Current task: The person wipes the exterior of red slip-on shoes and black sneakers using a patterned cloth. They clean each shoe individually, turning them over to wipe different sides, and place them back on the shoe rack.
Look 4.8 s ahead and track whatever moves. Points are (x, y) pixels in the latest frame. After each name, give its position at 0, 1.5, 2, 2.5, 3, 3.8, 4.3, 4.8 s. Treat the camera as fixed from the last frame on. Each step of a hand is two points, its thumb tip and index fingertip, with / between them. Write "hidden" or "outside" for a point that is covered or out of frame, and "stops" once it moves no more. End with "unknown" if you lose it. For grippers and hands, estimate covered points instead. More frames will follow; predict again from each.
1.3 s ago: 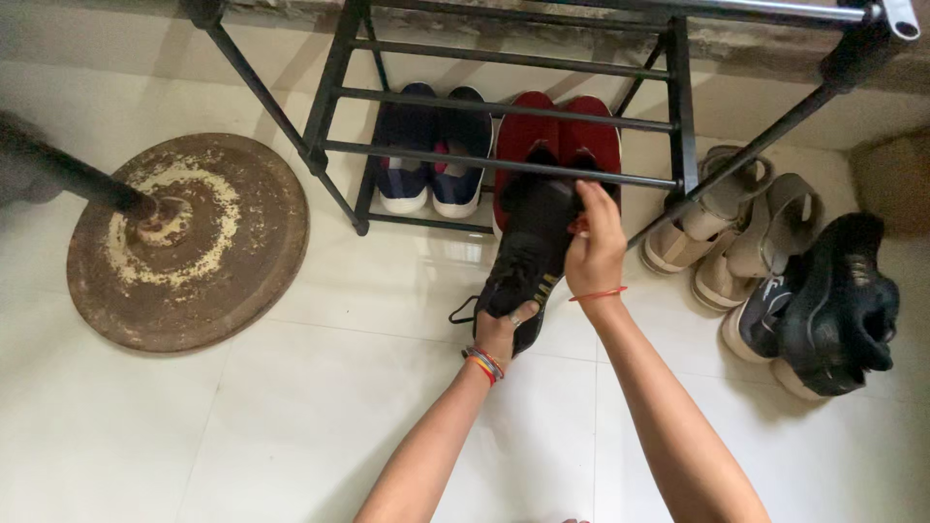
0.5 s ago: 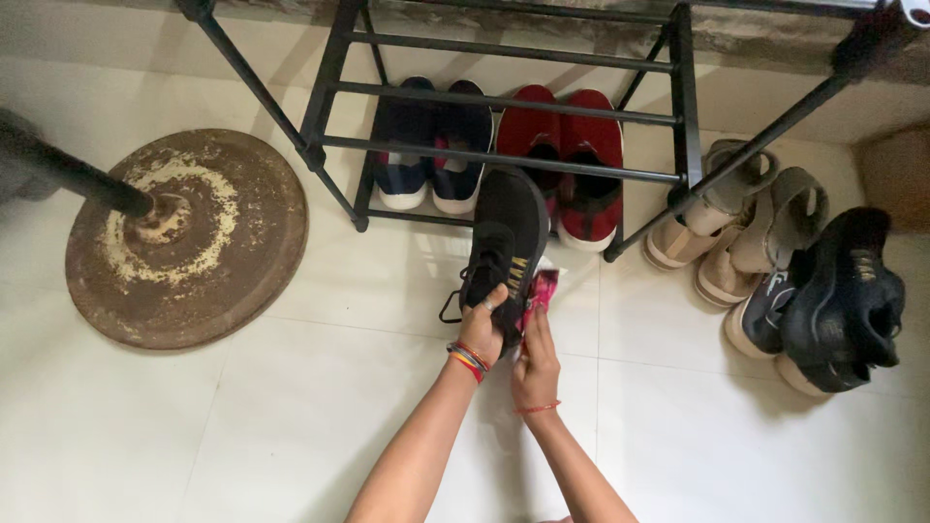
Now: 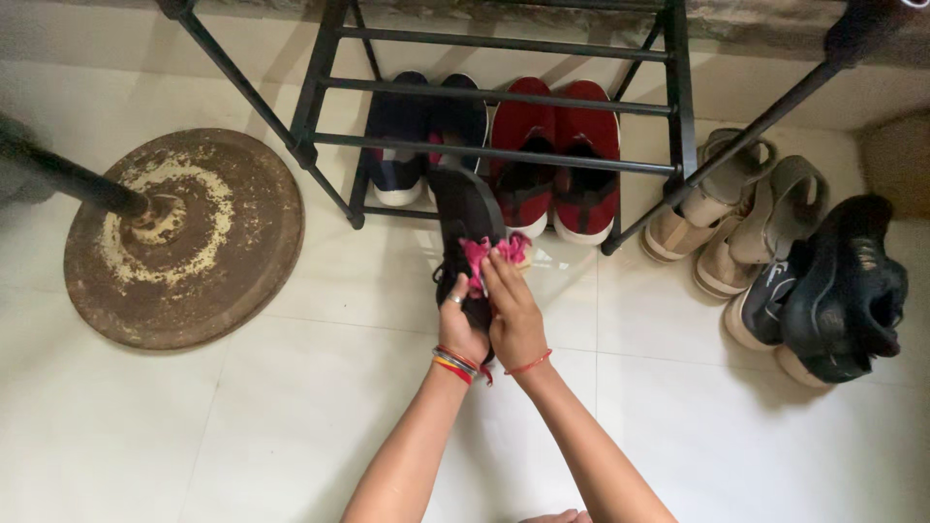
black sneaker with gold stripes: (468, 240) (476, 270) (457, 274) (457, 281) (457, 289) (445, 294) (407, 182) (365, 35)
pink patterned cloth: (491, 259) hidden (543, 314) (546, 307) stops
left hand: (462, 274)/(479, 258) (443, 264)/(461, 247) (464, 277)/(458, 270) (471, 293)/(483, 303) (459, 331)/(420, 281) (424, 342)/(402, 282) (354, 204)/(352, 143) (304, 31)/outside
right hand: (507, 302)/(487, 259) (515, 312)/(494, 298) (571, 304)/(579, 285) (486, 321)/(507, 272) (490, 307)/(481, 265) (485, 319)/(478, 270) (442, 201)/(446, 147) (399, 13)/outside

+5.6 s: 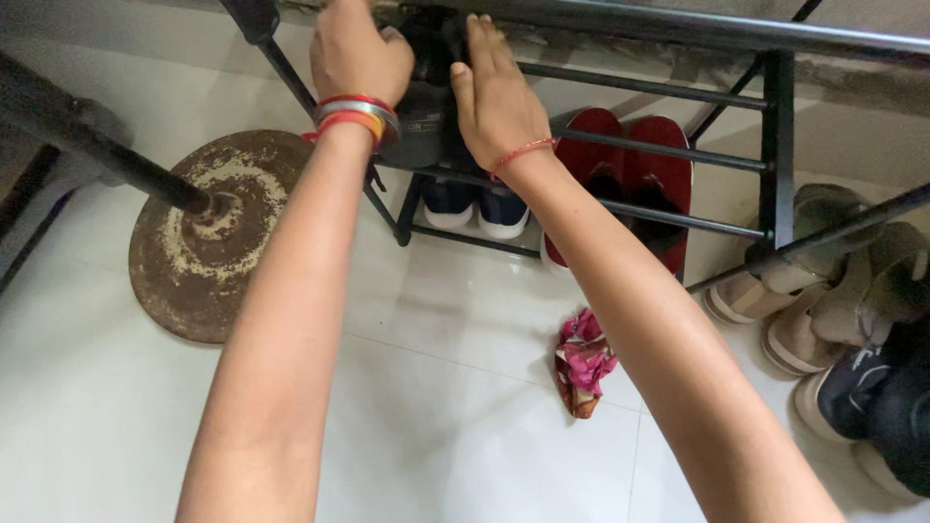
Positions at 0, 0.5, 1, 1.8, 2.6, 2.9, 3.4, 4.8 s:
black sneaker with gold stripes: (904, 421) (904, 421) (904, 421) (904, 421) outside (879, 372) (735, 370) (546, 280)
left hand: (388, 33)/(367, 3) (532, 141)/(542, 68) (707, 266)/(736, 201) (894, 363)/outside (827, 392)/(814, 332) (846, 423)/(768, 333) (679, 389)/(675, 346) (548, 312)/(536, 311)
right hand: (463, 69)/(477, 15) (549, 168)/(554, 88) (735, 297)/(766, 226) (891, 380)/outside (876, 408)/(892, 410) (790, 416)/(803, 404) (659, 440)/(676, 412) (554, 337)/(579, 300)

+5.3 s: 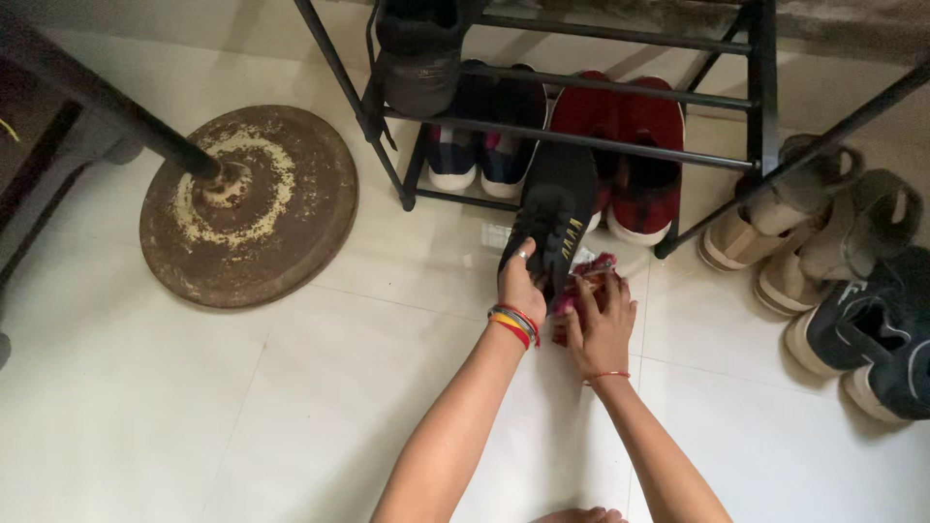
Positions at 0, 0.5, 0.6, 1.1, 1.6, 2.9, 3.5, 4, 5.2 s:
black sneaker with gold stripes: (552, 221) (560, 222) (559, 225) (554, 223) (550, 231) (540, 228) (539, 224) (531, 240) (534, 232)
pink patterned cloth: (589, 283) (626, 255) (614, 216) (568, 203) (578, 172) (564, 157) (541, 298) (543, 162) (562, 219)
left hand: (530, 234)/(542, 228) (533, 230)/(551, 218) (527, 231)/(544, 219) (517, 225)/(547, 218) (522, 226)/(549, 222) (505, 219)/(527, 221) (500, 222)/(527, 225) (502, 224)/(525, 228) (512, 232)/(529, 233)
right hand: (569, 307)/(580, 272) (632, 279)/(634, 249) (629, 250)/(625, 211) (562, 239)/(556, 212) (588, 192)/(580, 166) (583, 191)/(568, 153) (545, 330)/(534, 299) (553, 198)/(532, 179) (585, 251)/(566, 232)

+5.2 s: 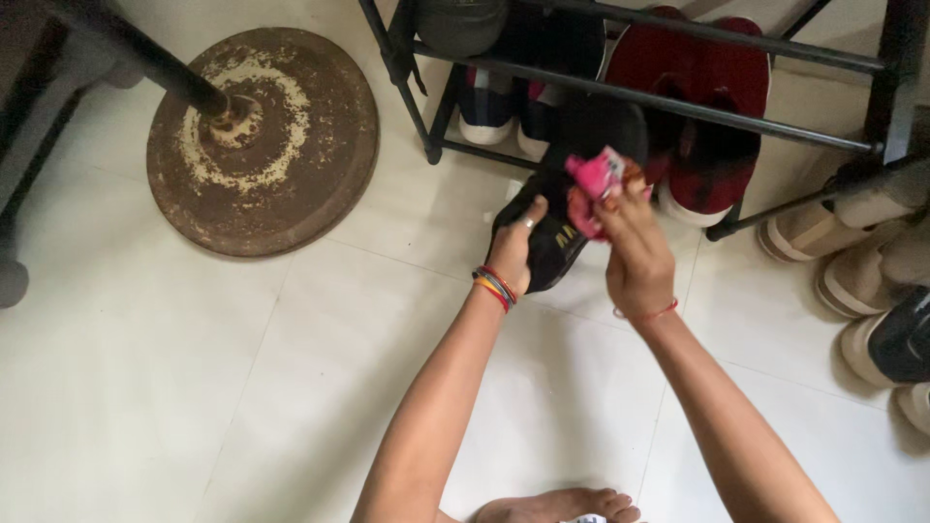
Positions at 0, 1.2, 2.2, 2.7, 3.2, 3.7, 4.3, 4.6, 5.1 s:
black sneaker with gold stripes: (564, 200) (546, 203) (549, 213) (550, 213) (541, 206) (515, 234) (539, 221) (515, 235) (527, 234)
pink patterned cloth: (600, 189) (478, 204) (602, 137) (405, 244) (449, 226) (513, 184) (416, 201) (543, 190) (403, 187)
left hand: (539, 199)/(556, 202) (542, 244)/(541, 212) (546, 248)/(546, 238) (503, 242)/(485, 224) (532, 240)/(524, 203) (515, 265)/(522, 245) (530, 249)/(531, 214) (520, 263)/(529, 237) (433, 232)/(421, 212)
right hand: (621, 228)/(602, 205) (524, 226)/(492, 218) (634, 176)/(610, 163) (426, 269)/(414, 265) (508, 250)/(475, 245) (537, 238)/(508, 218) (472, 238)/(442, 220) (577, 231)/(548, 208) (432, 237)/(405, 222)

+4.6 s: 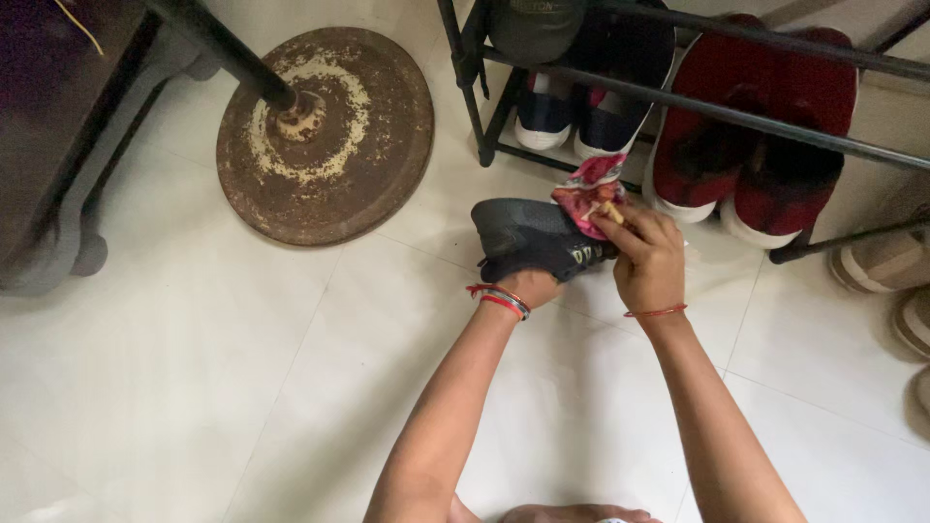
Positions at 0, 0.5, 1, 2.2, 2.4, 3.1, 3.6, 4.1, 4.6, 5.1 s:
black sneaker with gold stripes: (559, 240) (572, 239) (557, 242) (555, 240) (553, 234) (563, 191) (581, 194) (571, 209) (566, 224) (566, 226)
pink patterned cloth: (593, 196) (454, 187) (604, 206) (644, 189) (599, 180) (593, 205) (610, 250) (600, 305) (629, 315) (629, 315)
left hand: (562, 268)/(573, 242) (478, 232)/(468, 213) (551, 267)/(554, 253) (561, 258)/(555, 243) (562, 250)/(563, 234) (549, 206)/(556, 188) (551, 204)/(572, 180) (543, 211)/(557, 201) (562, 232)/(579, 230) (543, 264)/(549, 256)
right hand: (625, 239)/(597, 214) (479, 237)/(454, 221) (632, 262)/(605, 231) (645, 247)/(626, 212) (637, 219)/(609, 189) (590, 254)/(590, 212) (571, 303)/(586, 253) (620, 333)/(617, 308) (580, 299)/(607, 250) (576, 263)/(564, 205)

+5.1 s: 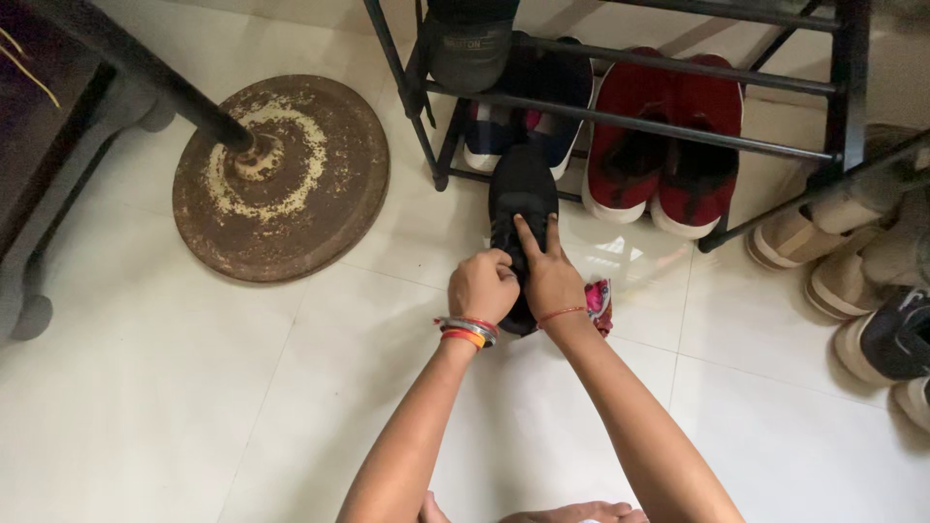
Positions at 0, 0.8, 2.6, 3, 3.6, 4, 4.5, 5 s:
black sneaker with gold stripes: (522, 232) (536, 227) (557, 17) (571, 47) (561, 26) stops
left hand: (503, 268)/(508, 261) (504, 264)/(526, 194) unknown
right hand: (533, 265)/(517, 212) (561, 266)/(544, 196) outside outside (800, 133)/(888, 64) (840, 206)/outside (892, 297)/outside (853, 341)/(907, 315)

